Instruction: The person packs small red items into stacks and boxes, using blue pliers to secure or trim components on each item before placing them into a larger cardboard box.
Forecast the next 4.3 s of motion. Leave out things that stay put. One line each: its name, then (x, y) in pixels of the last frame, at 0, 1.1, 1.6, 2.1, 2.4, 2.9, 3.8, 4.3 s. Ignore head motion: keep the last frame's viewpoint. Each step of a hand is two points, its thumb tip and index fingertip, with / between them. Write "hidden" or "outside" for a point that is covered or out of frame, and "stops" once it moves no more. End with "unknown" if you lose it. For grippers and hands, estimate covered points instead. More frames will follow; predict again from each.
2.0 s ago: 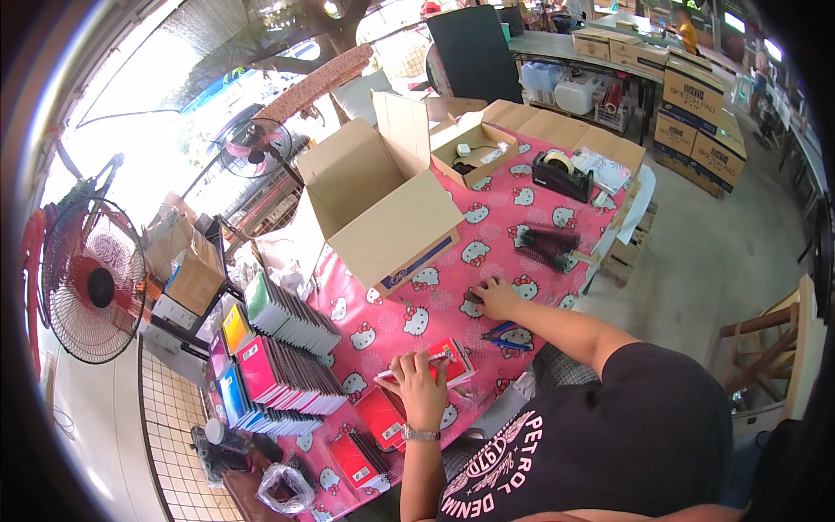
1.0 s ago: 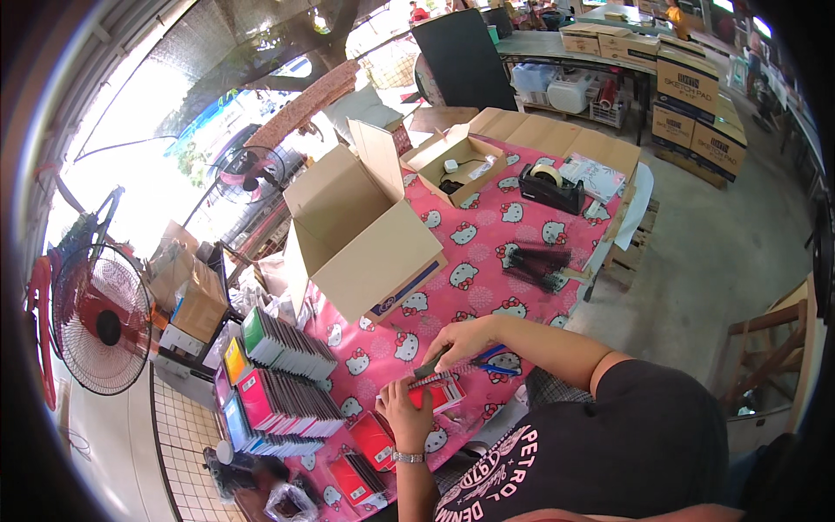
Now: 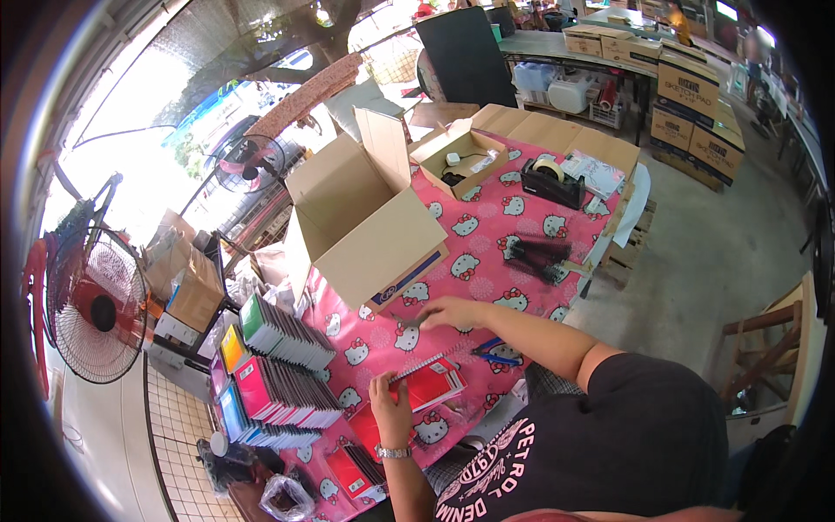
dark green rubber pad: (412, 321) (477, 309) stops
blue-handled pliers: (493, 352) (471, 344) (414, 397) (427, 408) (470, 342) (493, 346) stops
small red notebook: (420, 378) (414, 363) (413, 361) (409, 366) (353, 432) (373, 427) stops
black spiral binding coil: (420, 365) (404, 356) (411, 352) (411, 357) (352, 431) hidden hidden hidden
black spiral binding coil: hidden hidden hidden hidden hidden hidden (513, 249) (446, 360)
left hand: (402, 383)/(393, 373) (391, 380)/(393, 378) (403, 383)/(397, 374) (404, 390)/(399, 382) (357, 446)/(351, 449) (437, 386)/(424, 374) (430, 374)/(429, 364) (431, 373)/(427, 362)
right hand: (422, 328)/(416, 324) (479, 358)/(470, 324) (445, 408)/(420, 377) (443, 403)/(428, 395) (475, 361)/(469, 337) (514, 268)/(516, 253) (519, 246)/(516, 240) (447, 365)/(436, 359)

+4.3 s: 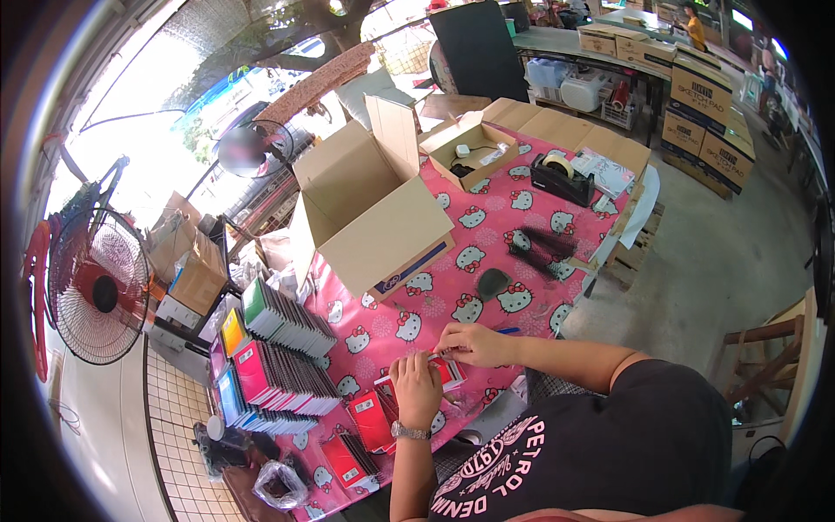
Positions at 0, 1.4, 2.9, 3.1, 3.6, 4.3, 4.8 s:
dark green rubber pad: (492, 283) (492, 280) (491, 287) (479, 297) (439, 347) (416, 341) (413, 334)
black spiral binding coil: (446, 352) (453, 357) (458, 354) (455, 355) (457, 357) (433, 360) (423, 362)
left hand: (430, 365)/(427, 354) (436, 363)/(432, 356) (430, 371)/(415, 360) (425, 372)/(411, 362) (423, 373)/(411, 361) (405, 375)/(395, 366) (404, 376)/(391, 364)
right hand: (447, 357)/(436, 350) (469, 318)/(472, 287) (496, 305)/(491, 284) (483, 315)/(478, 296) (430, 351)/(436, 353) (408, 346)/(410, 360) (398, 339)/(406, 347)

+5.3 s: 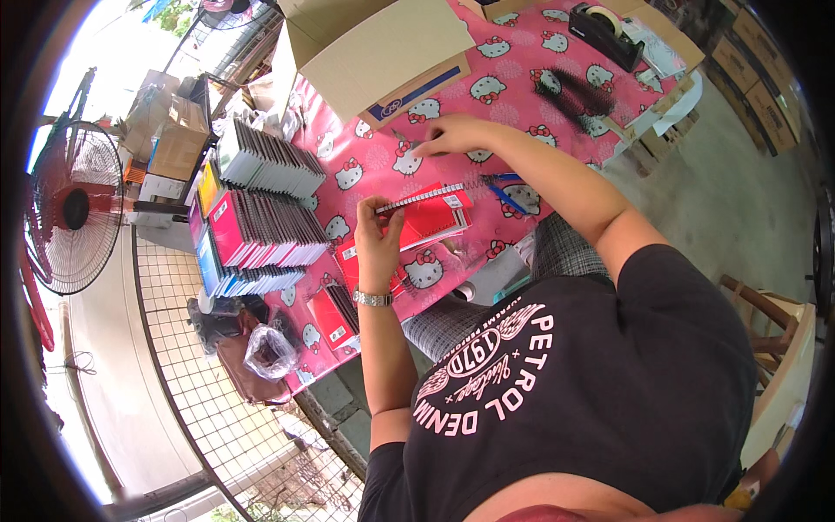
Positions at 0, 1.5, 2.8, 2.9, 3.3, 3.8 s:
dark green rubber pad: (432, 133) (488, 134) stops
blue-handled pliers: (500, 188) (428, 248) (508, 194) stops
small red notebook: (424, 211) (399, 199) (357, 257) stops
black spiral binding coil: (420, 197) (397, 197) hidden hidden hidden hidden
black spiral binding coil: hidden hidden (512, 83) (449, 132) (436, 188) (444, 193)
left hand: (398, 208)/(384, 199) (376, 234)/(370, 222) (420, 205)/(420, 194) (417, 204)/(416, 193) (422, 205)/(419, 192) (428, 202)/(422, 185)
right hand: (418, 162)/(436, 150) (438, 253)/(413, 235) (521, 95)/(509, 82) (474, 142)/(457, 133) (444, 187)/(434, 179) (450, 194)/(439, 187)

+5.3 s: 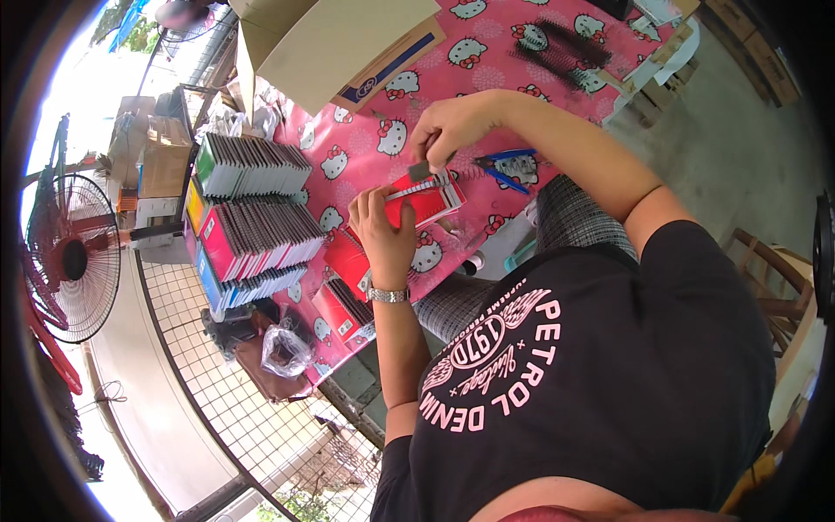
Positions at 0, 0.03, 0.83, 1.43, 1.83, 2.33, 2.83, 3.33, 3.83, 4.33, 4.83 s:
dark green rubber pad: (421, 168) (422, 167) (392, 181) (381, 174) (469, 101) stops
blue-handled pliers: (502, 166) (502, 166) (502, 166) (502, 166) (502, 166) (454, 219) (398, 232) (408, 227) (505, 159) stops
small red notebook: (408, 204) (409, 204) (405, 207) (405, 206) (403, 187) (402, 186) (402, 177) (357, 207) (346, 261) (345, 269) (345, 269)
black spiral binding coil: (446, 177) (443, 179) (413, 189) (405, 191) (392, 181) (388, 176) (388, 176) (336, 211) hidden hidden hidden
black spiral binding coil: hidden hidden hidden hidden hidden hidden hidden hidden hidden (513, 51) (413, 180)
left hand: (407, 206)/(394, 191) (405, 208)/(393, 193) (379, 212)/(374, 200) (380, 212)/(370, 199) (372, 209)/(367, 202) (368, 206)/(364, 200) (373, 217)/(365, 205) (342, 247)/(340, 246) (366, 264)/(352, 262) (423, 229)/(422, 216) (396, 193)/(389, 175)
right hand: (431, 163)/(414, 170) (429, 161)/(411, 169) (400, 175)/(385, 181) (394, 183)/(381, 182) (479, 136)/(471, 102) (476, 235)/(455, 198) (417, 244)/(399, 208) (423, 235)/(406, 205) (513, 92)/(514, 79) (523, 60)/(514, 47) (428, 206)/(418, 174)

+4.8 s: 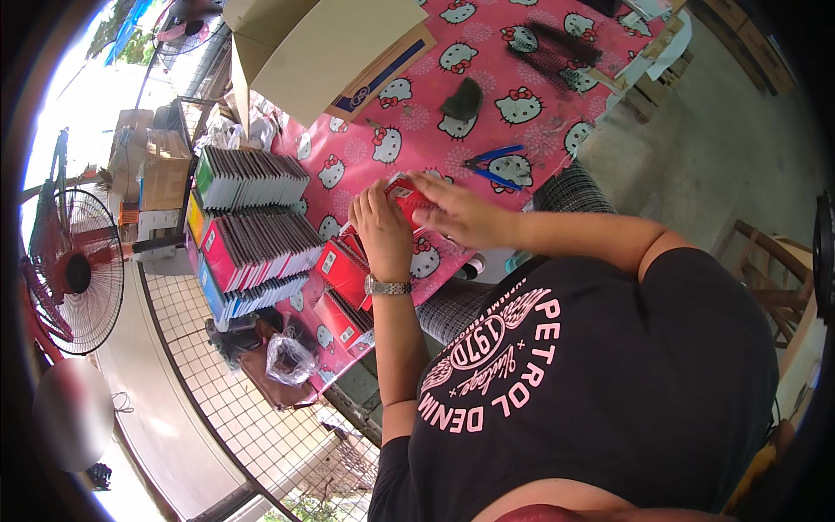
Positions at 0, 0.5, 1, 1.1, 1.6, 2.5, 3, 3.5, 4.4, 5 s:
black spiral binding coil: (407, 183) (418, 193) (425, 194) (424, 197) (426, 167) (425, 190) (435, 184) (426, 194) (430, 189) (432, 189)
left hand: (391, 196)/(384, 179) (401, 208)/(393, 195) (413, 199)/(398, 197) (412, 200)/(394, 193) (428, 185)/(402, 166) (416, 203)/(412, 190) (423, 192)/(417, 183) (421, 199)/(412, 190) (425, 191)/(413, 186) (427, 196)/(414, 180)
right hand: (422, 209)/(413, 177) (429, 183)/(416, 169) (438, 185)/(420, 177) (432, 188)/(414, 181) (446, 166)/(421, 163) (437, 188)/(429, 181) (437, 194)/(423, 180) (438, 196)/(427, 190) (436, 188)/(425, 181) (446, 196)/(429, 190)

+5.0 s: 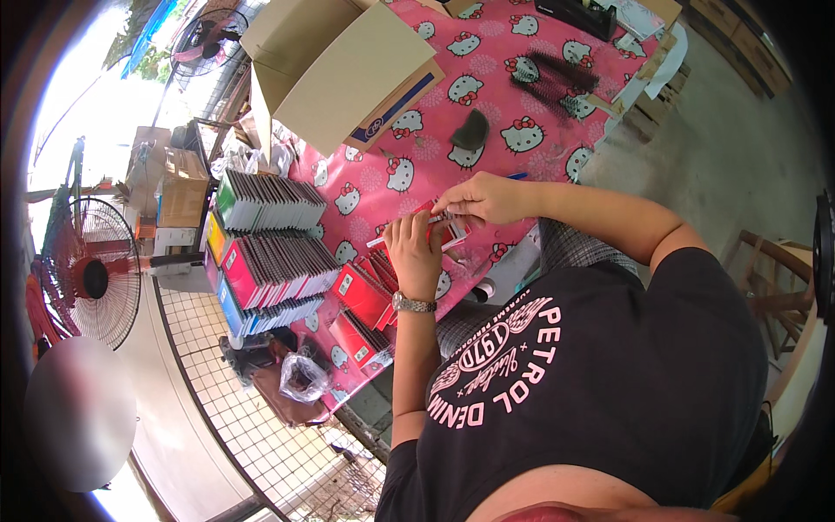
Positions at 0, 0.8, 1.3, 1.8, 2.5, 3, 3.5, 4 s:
dark green rubber pad: (471, 130) (465, 136) (452, 189) (426, 188) (405, 199) (469, 145) stops
blue-handled pliers: (517, 176) (517, 176) (517, 176) (517, 176) (517, 176) (517, 176) (454, 213) (410, 268)
small red notebook: (408, 232) (413, 235) (425, 232) (418, 232) (419, 229) (422, 213) (407, 206) (403, 211)
black spiral binding coil: (442, 217) (448, 226) (457, 213) (449, 203) (430, 209) (411, 207) (381, 211) (401, 209)
left hand: (438, 223)/(426, 208) (431, 230)/(418, 218) (438, 230)/(422, 213) (407, 236)/(395, 223) (407, 232)/(390, 218) (390, 234)/(386, 227) (386, 236)/(381, 230) (398, 245)/(391, 238)
right hand: (456, 222)/(440, 217) (460, 159)/(453, 135) (459, 212)/(435, 205) (438, 203)/(416, 200) (418, 201)/(398, 201) (481, 172)/(468, 138) (472, 226)/(466, 190) (447, 273)/(418, 238)

